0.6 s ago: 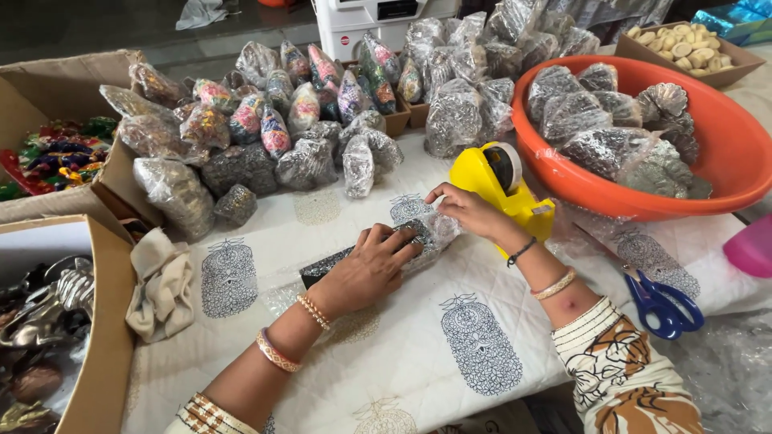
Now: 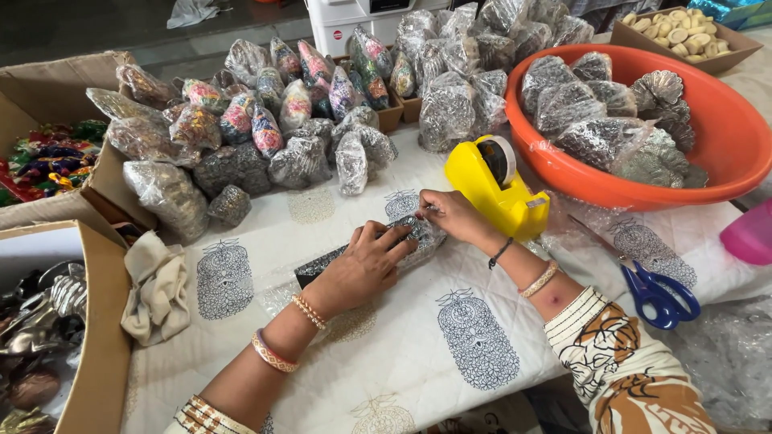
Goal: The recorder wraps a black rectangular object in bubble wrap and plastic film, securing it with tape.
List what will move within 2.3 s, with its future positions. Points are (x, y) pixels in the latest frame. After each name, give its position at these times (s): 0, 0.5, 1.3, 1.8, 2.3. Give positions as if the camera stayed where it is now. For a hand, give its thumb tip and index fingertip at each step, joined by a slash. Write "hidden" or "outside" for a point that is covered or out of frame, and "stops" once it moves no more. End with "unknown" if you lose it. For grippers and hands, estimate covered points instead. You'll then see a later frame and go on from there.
right hand: (416, 214)/(426, 210) (423, 207)/(432, 206) (429, 197)/(436, 197) (425, 200)/(434, 201) (429, 220)/(428, 219)

